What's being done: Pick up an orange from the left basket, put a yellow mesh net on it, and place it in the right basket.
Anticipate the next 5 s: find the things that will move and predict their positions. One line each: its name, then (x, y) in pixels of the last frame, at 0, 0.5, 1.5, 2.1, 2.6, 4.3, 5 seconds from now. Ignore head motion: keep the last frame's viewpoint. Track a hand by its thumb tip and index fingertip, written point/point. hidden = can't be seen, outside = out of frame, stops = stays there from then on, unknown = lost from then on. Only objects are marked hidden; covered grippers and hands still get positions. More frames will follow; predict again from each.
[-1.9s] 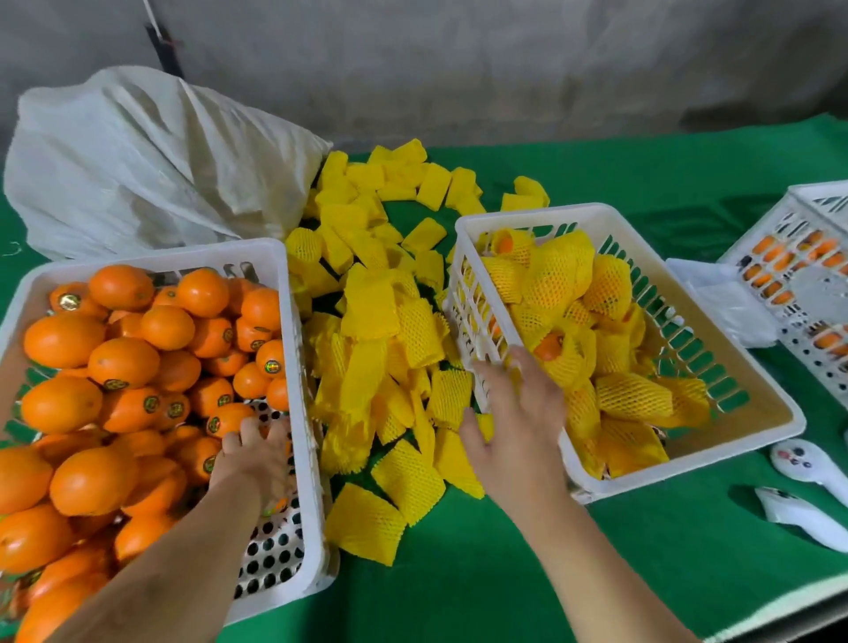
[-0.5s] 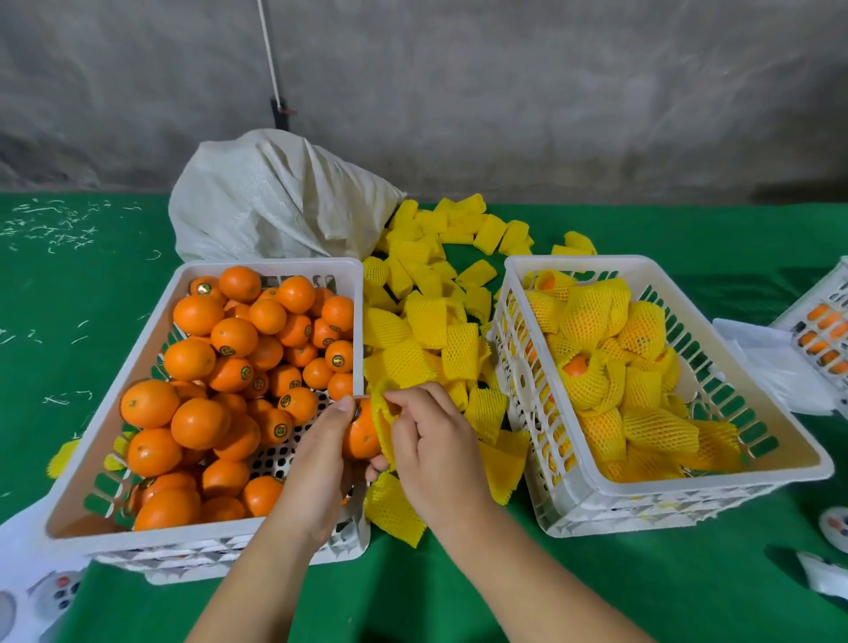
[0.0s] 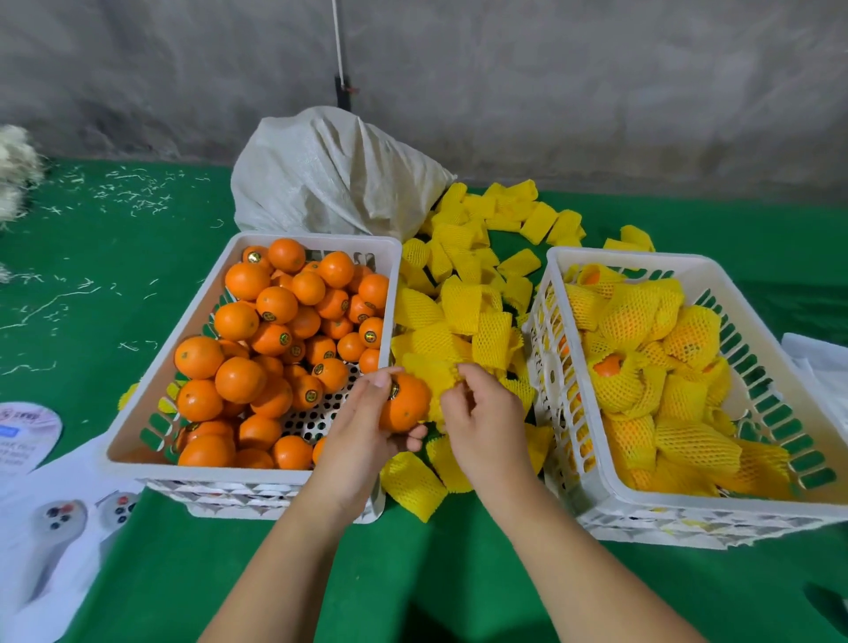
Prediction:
orange: (404, 402) (430, 445) (407, 404) (416, 400) (402, 385) (619, 326) (608, 330)
yellow mesh net: (444, 384) (441, 384) (431, 368) (416, 362) (393, 353) (620, 321) (608, 330)
left hand: (388, 372)/(410, 375) (441, 436)/(451, 407) (436, 401)/(411, 378) (440, 406)/(412, 381) (398, 390)/(402, 398) (356, 400)/(352, 370) (361, 385)/(330, 366)
right hand: (448, 385)/(441, 388) (434, 391)/(444, 389) (450, 399)/(439, 391) (455, 387)/(447, 377) (433, 394)/(431, 356) (593, 327)/(655, 305) (440, 357)/(457, 346)

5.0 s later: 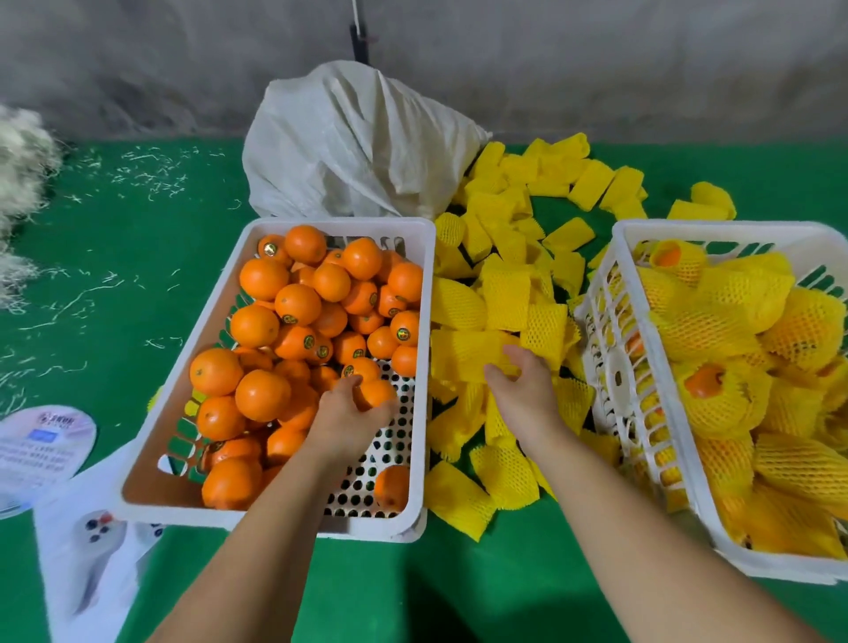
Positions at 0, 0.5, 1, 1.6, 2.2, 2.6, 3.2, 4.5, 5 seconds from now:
orange: (375, 396) (397, 398) (414, 402) (402, 408) (397, 437) (406, 413) (387, 406) (430, 393) (524, 385)
yellow mesh net: (484, 355) (499, 355) (440, 392) (453, 433) (463, 418) (444, 388) (390, 389) (442, 382) (522, 378)
left hand: (397, 398)/(361, 373) (419, 409)/(382, 367) (417, 407)/(403, 365) (432, 421)/(408, 383) (408, 442)/(420, 418) (438, 431)/(414, 381) (400, 397)/(404, 383) (478, 424)/(414, 374) (548, 467)/(506, 349)
right hand: (486, 363)/(505, 347) (477, 353)/(508, 345) (455, 373)/(445, 367) (468, 411)/(457, 391) (466, 405)/(476, 415) (465, 403)/(466, 395) (416, 463)/(404, 443) (491, 443)/(490, 417) (491, 390)/(521, 331)

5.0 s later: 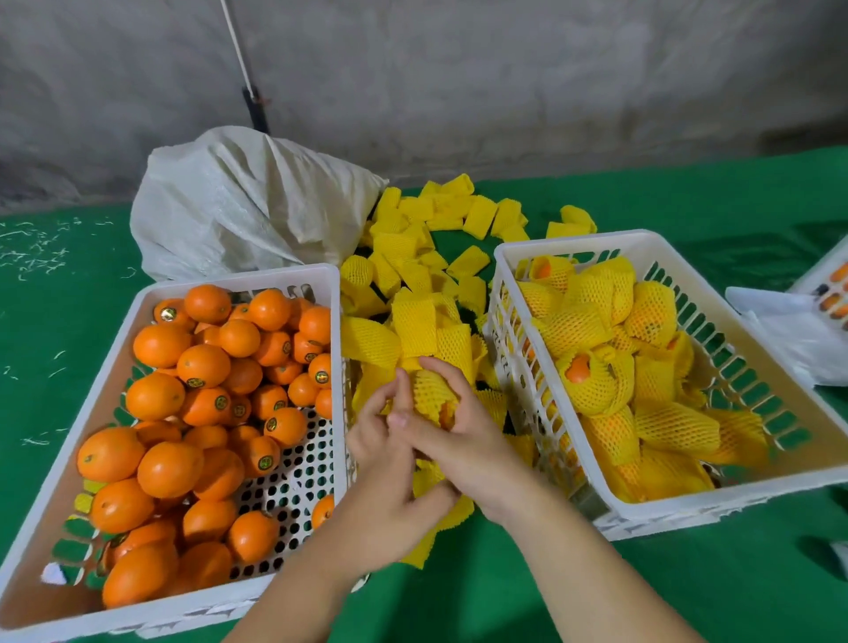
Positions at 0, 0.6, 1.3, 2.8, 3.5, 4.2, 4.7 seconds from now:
orange: (437, 402) (656, 356) stops
yellow mesh net: (432, 395) (656, 356) stops
orange: (286, 427) (289, 427) (291, 428) (314, 501) (311, 469) (320, 457) (300, 455)
yellow mesh net: (454, 347) (454, 347) (395, 368) (362, 444) (330, 402) (333, 425) (306, 440)
left hand: (456, 469)/(404, 370) (331, 363)/(322, 322) (289, 462)/(285, 397) (312, 476)/(356, 440) (302, 442)/(310, 408) (333, 474)/(333, 433) (336, 471)/(296, 442)
right hand: (391, 409)/(415, 352) (483, 356)/(490, 314) (394, 372)/(398, 336) (354, 422)/(359, 423) (325, 476)/(318, 432) (344, 474)/(328, 434) (335, 484)/(311, 466)

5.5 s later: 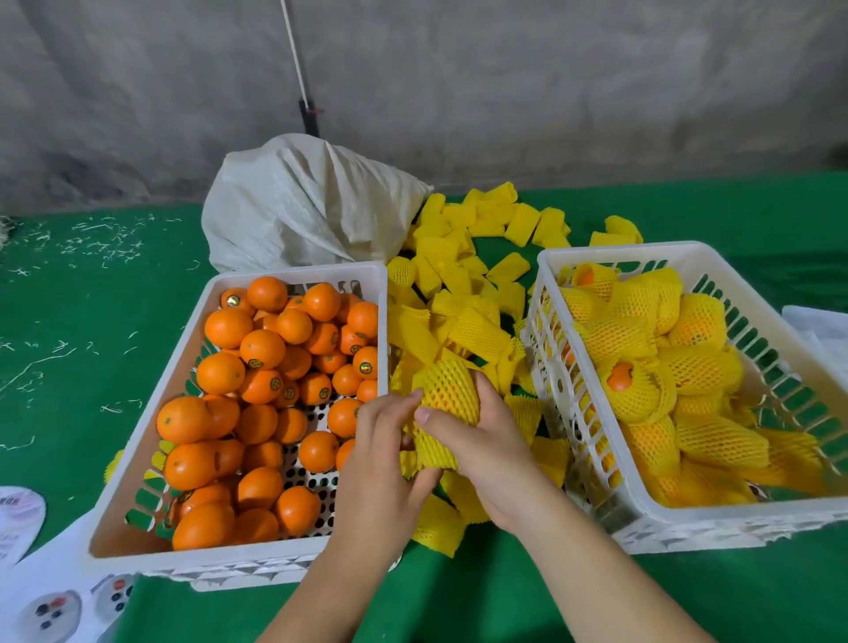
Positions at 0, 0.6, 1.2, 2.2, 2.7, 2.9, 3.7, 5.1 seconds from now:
orange: (445, 414) (617, 254) (634, 262) stops
yellow mesh net: (445, 408) (616, 250) (634, 261) stops
orange: (346, 418) (346, 418) (323, 418) (353, 442) (371, 476) (379, 471) (364, 452) (383, 426)
yellow mesh net: hidden hidden (466, 413) (399, 419) (399, 397) (397, 394) (385, 392) (391, 394)
left hand: (433, 468)/(424, 397) (349, 464)/(329, 421) (342, 438)/(310, 408) (347, 419)/(357, 411) (367, 463)/(388, 424) (379, 467)/(387, 414) (381, 444)/(367, 406) (388, 441)/(364, 408)
right hand: (414, 409)/(437, 357) (535, 293)/(563, 250) (452, 391)/(447, 377) (392, 426)/(386, 394) (404, 421)/(402, 403) (407, 409)/(399, 404) (410, 436)/(406, 421) (408, 418)/(391, 404)

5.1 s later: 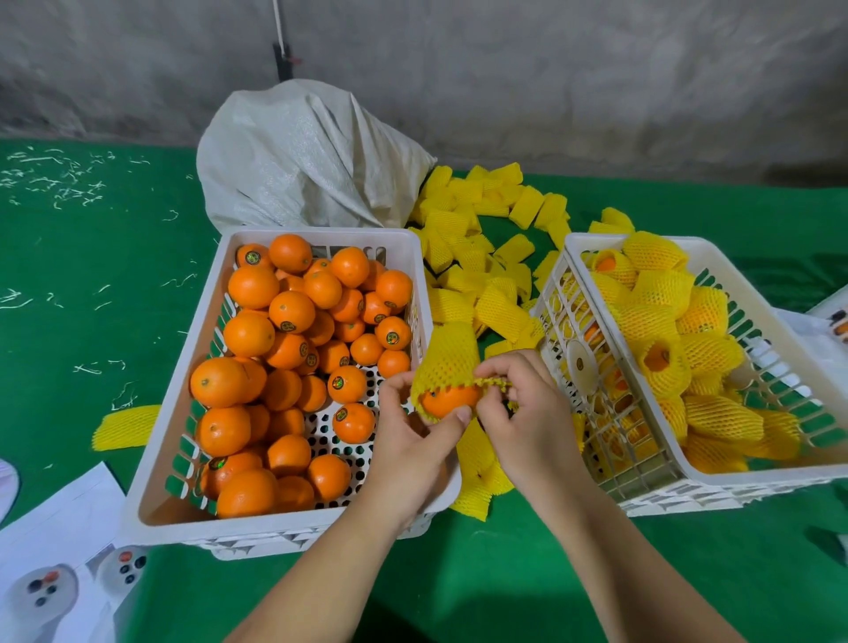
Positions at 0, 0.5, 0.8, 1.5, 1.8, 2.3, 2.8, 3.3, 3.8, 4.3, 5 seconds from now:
orange: (448, 395) (433, 391) (431, 384) (511, 377) (715, 319) (707, 327) stops
yellow mesh net: (450, 365) (430, 384) (435, 386) (506, 374) (714, 320) (703, 323) stops
orange: (347, 384) (347, 384) (347, 384) (347, 384) (347, 384) (347, 384) (347, 384) (382, 354) (428, 399) (464, 430) (436, 413)
yellow mesh net: hidden hidden hidden hidden hidden hidden (516, 344) (483, 351) (453, 386) (475, 387) (438, 374)
left hand: (466, 409)/(432, 377) (465, 411)/(411, 354) (437, 401)/(420, 363) (503, 440)/(477, 367) (478, 429)/(484, 386) (401, 375)/(401, 329) (360, 429)/(364, 361) (406, 339)/(364, 326) (458, 390)/(424, 370) (500, 417)/(479, 392) (474, 432)/(436, 364)
right hand: (487, 388)/(474, 374) (464, 409)/(463, 370) (483, 420)/(473, 403) (502, 381)/(540, 344) (689, 309)/(707, 313) (513, 359)/(507, 330) (505, 356)/(511, 347) (505, 349)/(512, 319) (467, 411)/(473, 367) (472, 386)/(478, 384) (478, 403)/(472, 363)

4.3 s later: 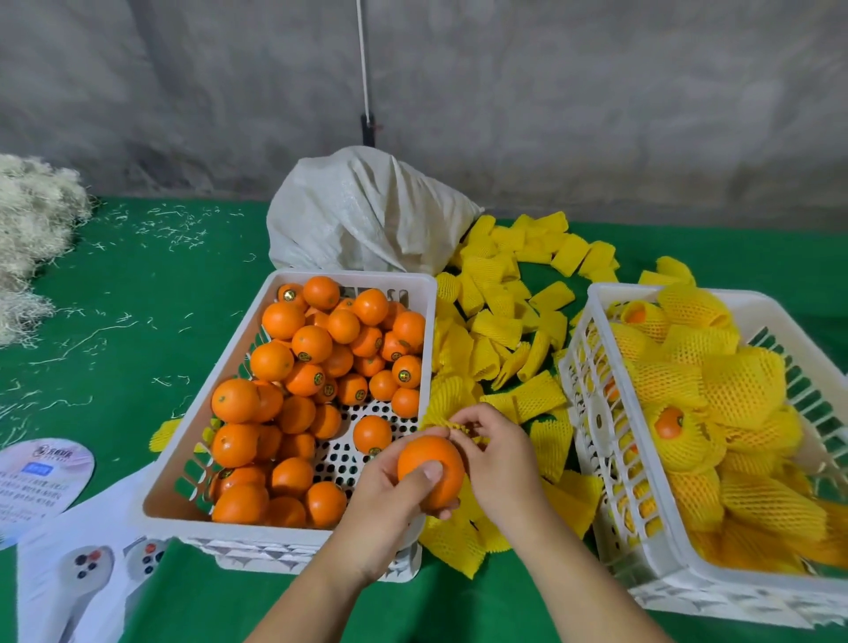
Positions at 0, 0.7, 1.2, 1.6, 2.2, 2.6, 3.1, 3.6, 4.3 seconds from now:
orange: (429, 471) (413, 452) (407, 439) (414, 426) (481, 443) (622, 363) (624, 304) stops
yellow mesh net: (464, 431) (424, 413) (411, 431) (422, 421) (480, 437) (622, 360) (624, 304) stops
orange: (398, 500) (398, 500) (398, 500) (398, 500) (398, 500) (398, 500) (398, 500) (399, 499) (396, 403)
yellow mesh net: hidden hidden hidden hidden hidden hidden hidden (489, 504) (481, 429)
left hand: (449, 460)/(450, 435) (438, 474)/(412, 402) (426, 444)/(412, 425) (433, 447)/(415, 410) (467, 472)/(455, 418) (467, 464)/(473, 443) (397, 413)/(396, 392) (398, 523)/(399, 490) (410, 404)/(382, 370)
right hand: (449, 429)/(450, 427) (439, 444)/(434, 403) (431, 475)/(431, 429) (463, 460)/(457, 438) (451, 452)/(498, 415) (590, 367)/(637, 361) (536, 410)/(545, 381) (472, 537)/(482, 501) (504, 431)/(513, 426)

